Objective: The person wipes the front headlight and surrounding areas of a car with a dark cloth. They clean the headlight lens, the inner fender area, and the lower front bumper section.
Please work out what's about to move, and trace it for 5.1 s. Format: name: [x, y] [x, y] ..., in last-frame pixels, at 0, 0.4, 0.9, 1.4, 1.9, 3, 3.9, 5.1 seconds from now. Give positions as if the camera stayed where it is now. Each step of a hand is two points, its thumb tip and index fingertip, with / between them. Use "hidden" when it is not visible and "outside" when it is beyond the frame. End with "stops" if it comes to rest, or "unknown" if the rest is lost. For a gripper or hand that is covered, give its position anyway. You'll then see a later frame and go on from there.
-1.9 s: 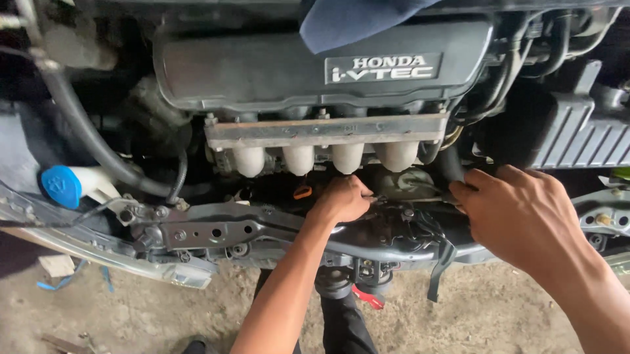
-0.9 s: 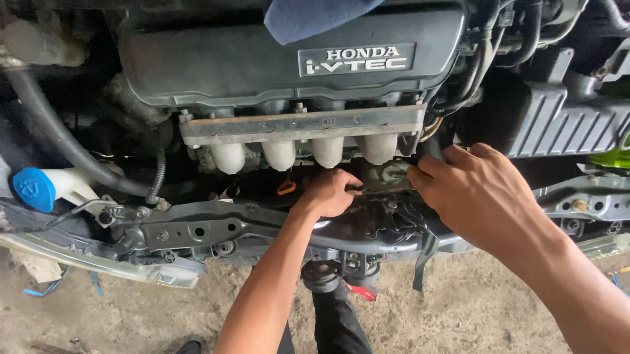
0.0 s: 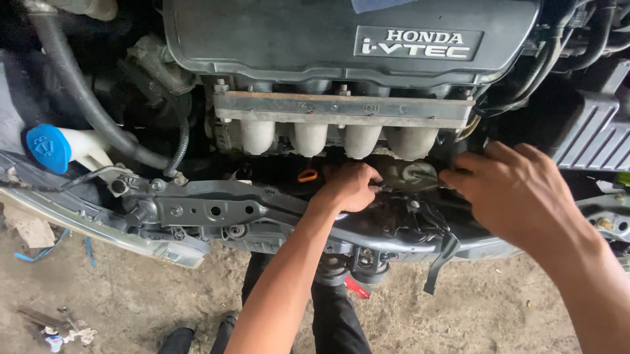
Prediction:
screwdriver with dark green handle: [437, 186] [436, 186] [446, 185] [479, 180] [438, 164] [428, 166] [421, 168] [415, 170]
left hand: [378, 190]/[384, 185] [378, 189]/[383, 183] [379, 189]/[381, 192] [395, 183]/[368, 215] [405, 201]/[376, 198] [393, 194]/[381, 207] [393, 189]/[385, 204] [363, 188]/[351, 200]
right hand: [472, 188]/[441, 173] [467, 196]/[438, 177] [482, 189]/[450, 171] [495, 189]/[484, 169] [446, 182]/[440, 183] [433, 189]/[424, 177] [421, 196]/[419, 180] [411, 192]/[407, 175]

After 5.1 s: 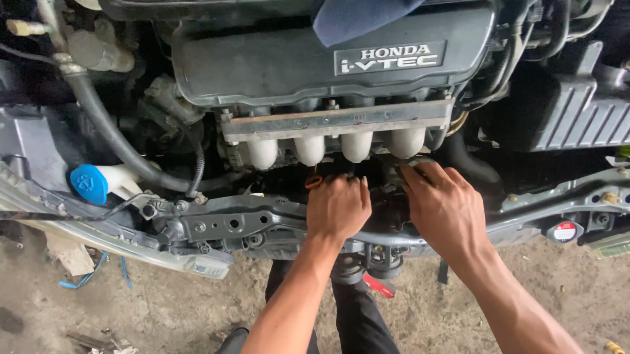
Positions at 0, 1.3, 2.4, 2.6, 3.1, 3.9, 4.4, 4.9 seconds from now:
screwdriver with dark green handle: [409, 167] [394, 165] [399, 175] [397, 170] [401, 173] [401, 180] [383, 178] [377, 177]
left hand: [364, 189]/[355, 202] [360, 185]/[353, 206] [356, 188]/[353, 210] [357, 189]/[352, 212] [356, 191]/[352, 216] [360, 203]/[357, 206] [357, 196]/[354, 213] [356, 190]/[357, 209]
right hand: [409, 188]/[404, 173] [399, 189]/[389, 175] [404, 188]/[405, 170] [406, 187]/[405, 169] [407, 187]/[406, 168] [405, 197]/[410, 179] [385, 189]/[384, 172] [397, 198]/[380, 179]

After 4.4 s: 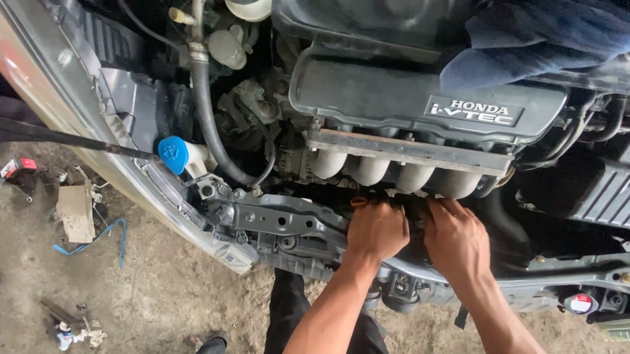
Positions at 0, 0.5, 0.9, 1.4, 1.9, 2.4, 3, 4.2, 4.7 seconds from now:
screwdriver with dark green handle: [423, 206] [419, 204] [449, 229] outside [626, 98] outside outside outside outside
dark blue cloth: [539, 37] [539, 37] [539, 37] [539, 37] [539, 37] outside [543, 74] [591, 89] [414, 184]
left hand: [400, 216]/[392, 232] [398, 211]/[395, 229] [403, 209]/[394, 226] [408, 212]/[397, 228] [565, 72]/outside outside outside/[589, 49] outside [312, 210]/[289, 228]
right hand: [427, 216]/[428, 200] [437, 226]/[425, 205] [467, 251]/[466, 227] outside outside outside outside [628, 67]/outside [433, 187]/[438, 182]

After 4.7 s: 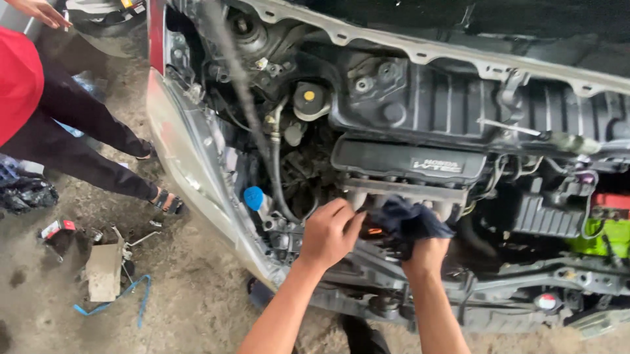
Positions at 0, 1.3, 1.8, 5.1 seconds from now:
dark blue cloth: [411, 222] [264, 213] [263, 207] hidden
left hand: [363, 212]/[350, 224] [212, 186]/[225, 154] [198, 181]/[214, 157] [155, 167]/[140, 157]
right hand: [424, 211]/[426, 208] [250, 213]/[248, 210] [224, 212]/[240, 201] unknown

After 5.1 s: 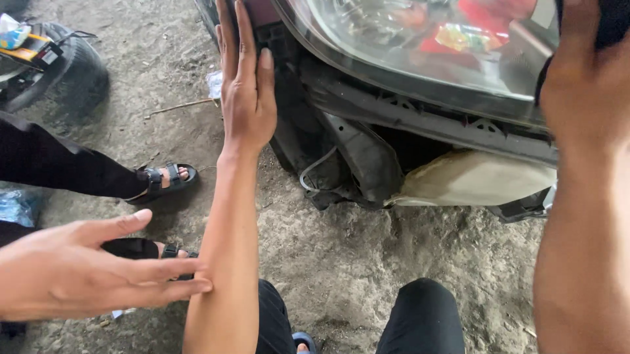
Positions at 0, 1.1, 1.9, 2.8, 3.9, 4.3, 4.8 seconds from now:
dark blue cloth: hidden [366, 169] [348, 148] [342, 142] [357, 202] [369, 173] [370, 166]
left hand: [267, 52]/[238, 11] [303, 150]/[306, 105] [322, 175]/[331, 150] [327, 186]/[337, 149] [339, 191]/[339, 156] [341, 194]/[343, 159] [339, 191]/[344, 159]

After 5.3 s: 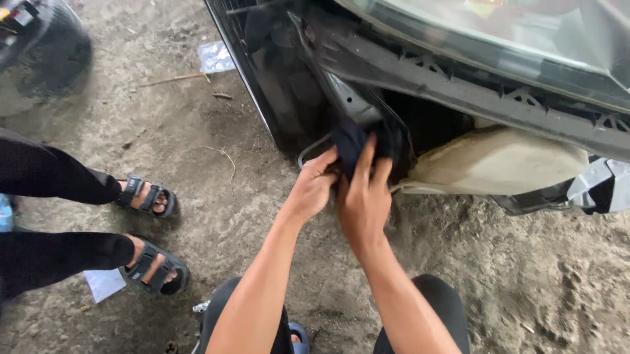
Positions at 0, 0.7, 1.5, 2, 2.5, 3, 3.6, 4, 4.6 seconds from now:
dark blue cloth: [362, 146] [370, 159] [372, 113] [372, 112] [371, 106] [322, 83] [338, 90] [327, 85] [364, 137]
left hand: [339, 177]/[354, 142] [336, 176]/[351, 137] [352, 132]/[339, 126] [354, 128]/[340, 126] [351, 124]/[344, 126] [307, 99]/[313, 88] [293, 103]/[286, 109] [294, 107]/[273, 106] [275, 106]/[255, 102]
right hand: [347, 174]/[371, 141] [354, 181]/[380, 146] [360, 158]/[357, 118] [378, 149]/[371, 116] [374, 134]/[369, 113] [323, 123]/[314, 102] [322, 127]/[311, 109] [311, 121]/[306, 106] [335, 152]/[328, 136]

